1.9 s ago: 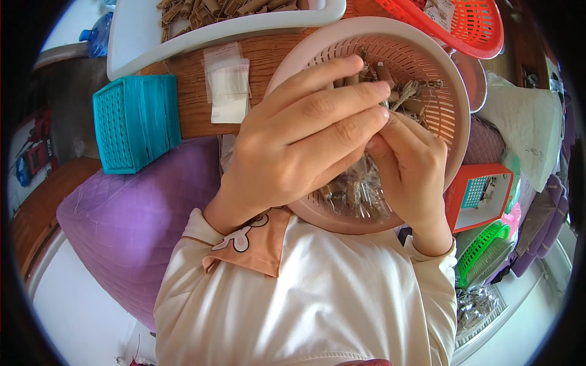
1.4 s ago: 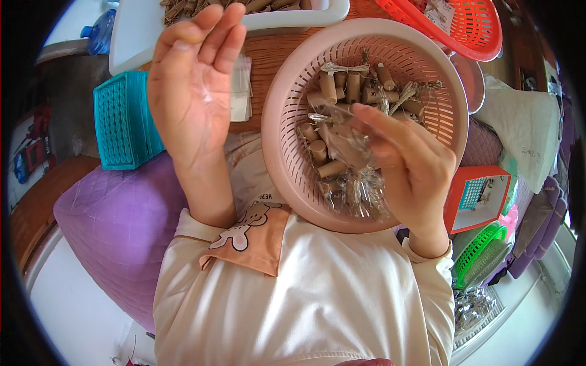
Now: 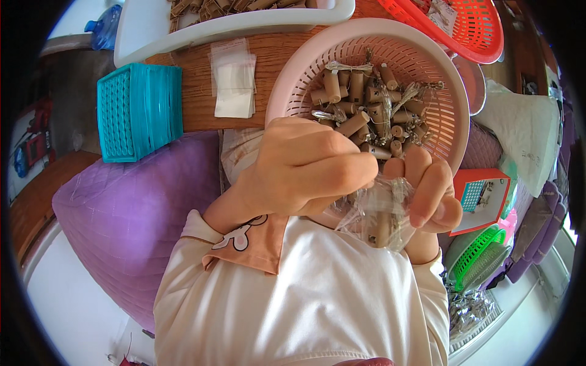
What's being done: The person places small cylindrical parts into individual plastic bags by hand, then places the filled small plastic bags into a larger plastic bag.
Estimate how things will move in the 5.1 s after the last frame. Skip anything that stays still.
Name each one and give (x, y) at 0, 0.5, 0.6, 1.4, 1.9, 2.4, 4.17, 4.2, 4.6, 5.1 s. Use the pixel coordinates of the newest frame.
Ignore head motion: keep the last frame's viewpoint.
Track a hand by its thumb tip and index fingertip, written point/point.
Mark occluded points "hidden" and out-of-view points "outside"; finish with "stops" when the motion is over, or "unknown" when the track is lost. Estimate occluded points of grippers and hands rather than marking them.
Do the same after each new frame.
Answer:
clear bag with brown cylindrical part inside: (380, 215) (361, 211) (353, 215) (365, 188) stops
brown cylindrical part with cord: (388, 77) (388, 77) (388, 77) (388, 73) (403, 63) (383, 101) (389, 78) (388, 78) (351, 85) (351, 114)
small clear plastic bag: hidden hidden hidden hidden hidden hidden (266, 71) (279, 73) (321, 99) (312, 127)
left hand: (359, 176)/(362, 169) (355, 209)/(343, 161) (356, 212)/(339, 177) (356, 170)/(351, 164) (362, 165)/(357, 140) (366, 152)/(355, 127) (237, 102)/(213, 73) (248, 107)/(224, 75) (303, 127)/(290, 87) (335, 152)/(326, 96)
right hand: (446, 209)/(416, 221) (385, 231)/(388, 222) (373, 232)/(380, 222) (404, 79)/(413, 71) (423, 75)/(407, 60) (408, 109)/(371, 92) (400, 111)/(409, 65) (403, 112)/(410, 65) (377, 117)/(383, 85) (378, 122)/(374, 95)

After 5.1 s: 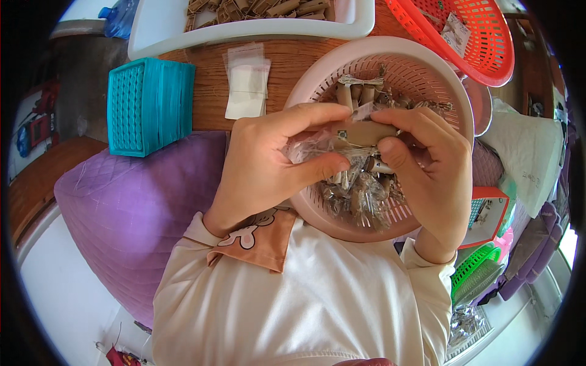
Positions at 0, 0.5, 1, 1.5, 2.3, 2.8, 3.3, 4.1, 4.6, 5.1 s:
brown cylindrical part with cord: (366, 135) (353, 137) (357, 149) (366, 139) (366, 153) (357, 159) (387, 152) (403, 203) (384, 214) (341, 205)
small clear plastic bag: (325, 140) (340, 159) (365, 127) (374, 123) (368, 144) (353, 153) (390, 136) (401, 197) (373, 203) (339, 203)
brown cylindrical part with cord: hidden hidden hidden hidden hidden (421, 127) (421, 127) (421, 127) (421, 127) (453, 102)
left hand: (345, 166)/(341, 111) (357, 153)/(352, 105) (360, 135)/(351, 84) (360, 148)/(348, 84) (360, 126)/(363, 115) (276, 62)/(282, 58) (300, 94)/(327, 86) (345, 150)/(363, 142) (363, 165)/(357, 156) (290, 111)/(289, 110)
right hand: (388, 141)/(387, 115) (371, 134)/(375, 120) (382, 158)/(379, 92) (388, 125)/(375, 118) (380, 123)/(367, 105) (378, 147)/(370, 127) (423, 128)/(407, 112) (437, 156)/(431, 164) (376, 192)/(410, 197) (406, 129)/(407, 110)

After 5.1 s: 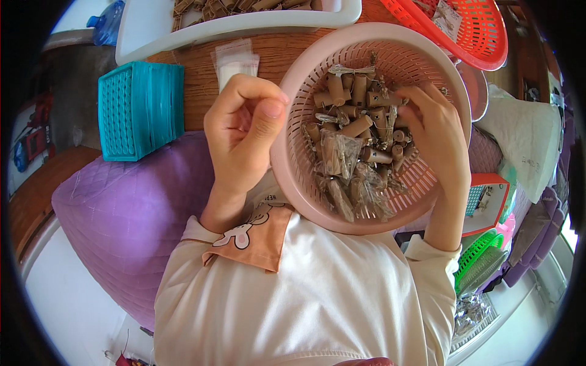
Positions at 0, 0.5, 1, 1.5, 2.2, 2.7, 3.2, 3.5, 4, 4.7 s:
brown cylindrical part with cord: (450, 87) (468, 72) (377, 99) (405, 95) (398, 104) (398, 108) (381, 113) (404, 105) (400, 116) (375, 135)
small clear plastic bag: hidden hidden hidden hidden (227, 56) (305, 110) (335, 132) (342, 131) (344, 137) (337, 138)
left hand: (278, 103)/(279, 102) (324, 132)/(317, 116) (364, 137)/(357, 121) (248, 66)/(234, 55) (208, 70)/(204, 65) (288, 126)/(281, 84) (328, 137)/(329, 98) (335, 137)/(332, 92) (337, 142)/(330, 85) (353, 166)/(351, 94)
right hand: (402, 118)/(403, 98) (453, 89)/(438, 72) (407, 108)/(383, 83) (418, 115)/(408, 84) (405, 117)/(400, 87) (402, 130)/(419, 95) (389, 133)/(407, 109) (404, 128)/(426, 112) (402, 137)/(432, 123) (389, 144)/(393, 114)

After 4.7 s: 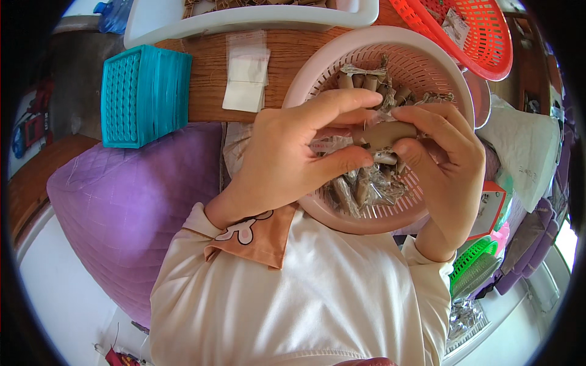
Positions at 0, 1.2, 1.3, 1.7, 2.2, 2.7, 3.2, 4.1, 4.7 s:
brown cylindrical part with cord: (388, 135) (370, 140) (370, 143) (375, 146) (382, 150) (389, 154) (402, 160) (404, 156) (402, 134)
small clear plastic bag: (353, 135) (388, 116) (385, 116) (377, 152) (344, 143) (404, 142) (411, 147) (417, 139) (412, 124)
left hand: (366, 164)/(369, 93) (375, 120)/(342, 40) (374, 122)/(342, 39) (367, 110)/(386, 97) (283, 33)/(283, 27) (346, 90)/(361, 101) (354, 86)/(367, 92) (358, 151)/(383, 142) (384, 129)/(377, 109)
right hand: (402, 145)/(408, 116) (410, 131)/(391, 80) (401, 127)/(383, 89) (377, 139)/(381, 105) (372, 152)/(371, 126) (426, 161)/(416, 116) (442, 145)/(417, 113) (432, 148)/(413, 113) (447, 120)/(460, 89)

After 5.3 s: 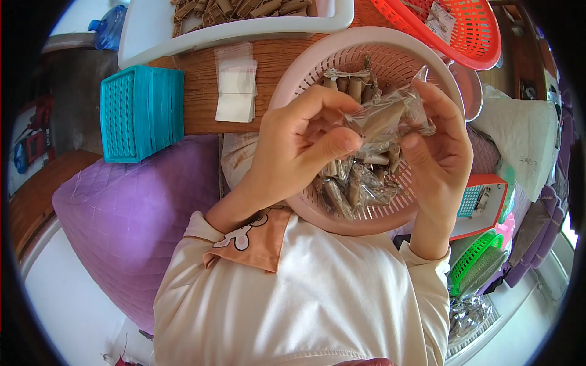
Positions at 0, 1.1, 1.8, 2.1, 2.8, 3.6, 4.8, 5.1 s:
brown cylindrical part with cord: (383, 121) (372, 143) (386, 139) stops
small clear plastic bag: (389, 117) (368, 142) (363, 92) (403, 117) (352, 148) (391, 147) (376, 138) (378, 139)
left hand: (361, 138)/(355, 111) (360, 120)/(341, 108) (302, 63)/(301, 65) (367, 106)/(353, 94) (336, 66)/(364, 70) (359, 91)/(361, 82) (381, 88)/(370, 71) (370, 90)/(361, 71)
right hand: (406, 129)/(422, 81) (394, 159)/(390, 124) (415, 135)/(417, 112) (420, 139)/(473, 101) (373, 143)/(369, 115) (399, 128)/(408, 126) (377, 152)/(409, 70) (364, 160)/(397, 70)

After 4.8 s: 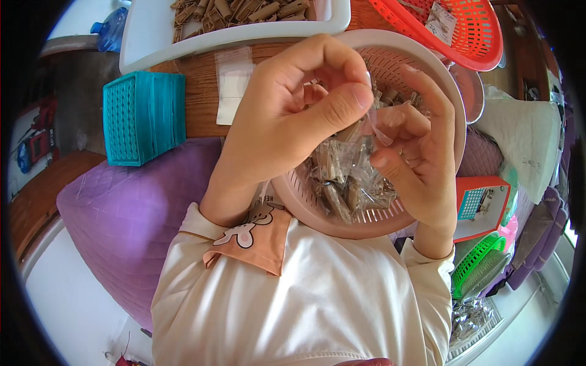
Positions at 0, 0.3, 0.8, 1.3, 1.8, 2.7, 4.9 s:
small clear plastic bag: (368, 146) (371, 147) (376, 142) (370, 146) (369, 138) (353, 127) hidden
left hand: (371, 97)/(361, 78) (361, 97)/(353, 78) (362, 110)/(355, 91) (365, 126)/(363, 105) (368, 104)/(360, 69) (215, 21)/outside unknown
right hand: (370, 159)/(404, 74) (357, 168)/(391, 75) (353, 178)/(385, 78) (348, 172)/(386, 72) (363, 146)/(372, 78) (380, 98)/(382, 54) (391, 149)/(394, 117)

